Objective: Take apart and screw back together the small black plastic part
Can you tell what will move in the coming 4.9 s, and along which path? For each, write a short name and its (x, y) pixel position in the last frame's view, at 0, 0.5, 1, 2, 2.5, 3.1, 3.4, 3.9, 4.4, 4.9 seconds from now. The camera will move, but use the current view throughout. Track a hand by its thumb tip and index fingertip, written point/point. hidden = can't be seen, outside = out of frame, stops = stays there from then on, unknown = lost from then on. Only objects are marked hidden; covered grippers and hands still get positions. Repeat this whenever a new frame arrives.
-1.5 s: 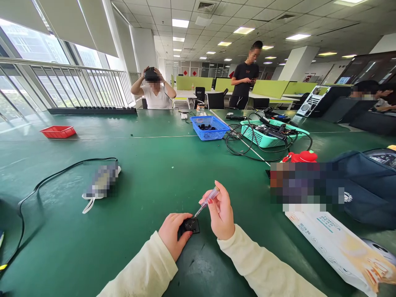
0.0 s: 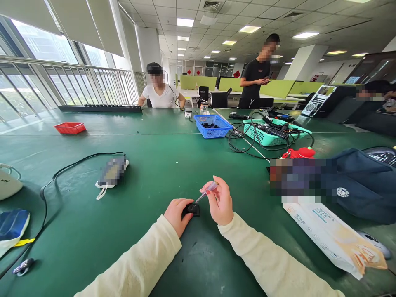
small black plastic housing: (192, 210) (191, 201) (191, 200) (192, 200) (192, 200) (192, 200) (192, 200) (192, 200) (192, 201) (190, 204)
left hand: (188, 213)/(193, 202) (189, 209)/(191, 192) (189, 209)/(189, 191) (186, 204)/(184, 181) (194, 208)/(184, 183) (197, 214)/(194, 191) (197, 214)/(194, 192) (194, 212)/(194, 193) (195, 213)/(197, 199) (187, 206)/(188, 194)

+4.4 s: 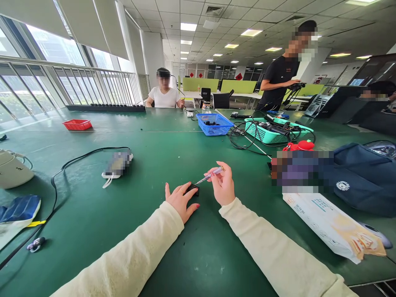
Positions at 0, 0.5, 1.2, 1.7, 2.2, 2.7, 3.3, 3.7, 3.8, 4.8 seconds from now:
small screwdriver with translucent purple handle: (209, 176) (208, 177) (208, 178) (205, 182) (208, 178) (203, 183) (208, 177) (205, 180) (206, 180) (208, 178)
left hand: (196, 202)/(198, 189) (188, 195)/(190, 185) (187, 197)/(190, 190) stops
right hand: (213, 173)/(216, 163) (212, 174)/(214, 165) (212, 170)/(216, 164) (207, 180)/(207, 170) (212, 171)/(214, 164) (205, 182)/(202, 173) (209, 171)/(214, 161) (206, 177)/(208, 165) (206, 176)/(208, 164) (209, 173)/(214, 163)

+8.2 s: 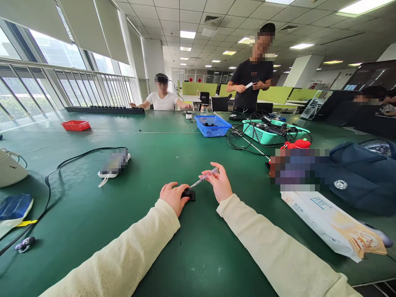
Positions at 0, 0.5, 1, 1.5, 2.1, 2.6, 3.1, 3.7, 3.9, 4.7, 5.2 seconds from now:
small screwdriver with translucent purple handle: (204, 177) (205, 177) (204, 178) (204, 177) (205, 179) (204, 178) (204, 179) (205, 179) (205, 179) (205, 180) (205, 185)

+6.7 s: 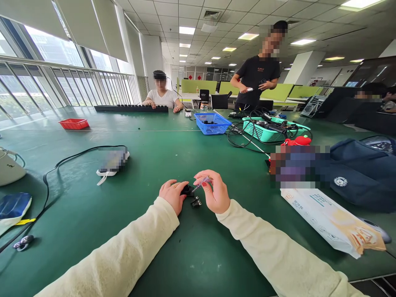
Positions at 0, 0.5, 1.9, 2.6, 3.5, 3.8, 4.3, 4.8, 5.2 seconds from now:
small screwdriver with translucent purple handle: (202, 183) (197, 181) (196, 185) (195, 185) (194, 184) (194, 184) (194, 184) (201, 178) (202, 177)
right hand: (206, 181)/(200, 174) (200, 180)/(191, 170) (198, 184)/(193, 179) (197, 186)/(188, 178) (190, 187)/(187, 176) (190, 187)/(186, 176) (195, 186)/(186, 175) (204, 179)/(202, 168) (204, 174)/(205, 163)

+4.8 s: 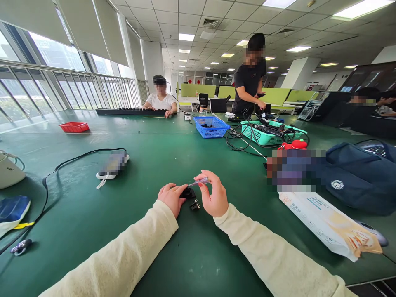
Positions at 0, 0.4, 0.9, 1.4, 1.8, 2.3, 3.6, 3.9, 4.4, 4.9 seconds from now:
small screwdriver with translucent purple handle: (200, 181) (200, 180) (203, 177) (202, 178) (201, 178) (202, 178) (187, 174) stops
right hand: (202, 182)/(200, 171) (203, 177)/(203, 167) (205, 174)/(207, 164) (203, 176)/(204, 164) (204, 176)/(202, 163) (206, 175)/(206, 163) (190, 171)/(185, 157) (189, 172)/(183, 159) stops

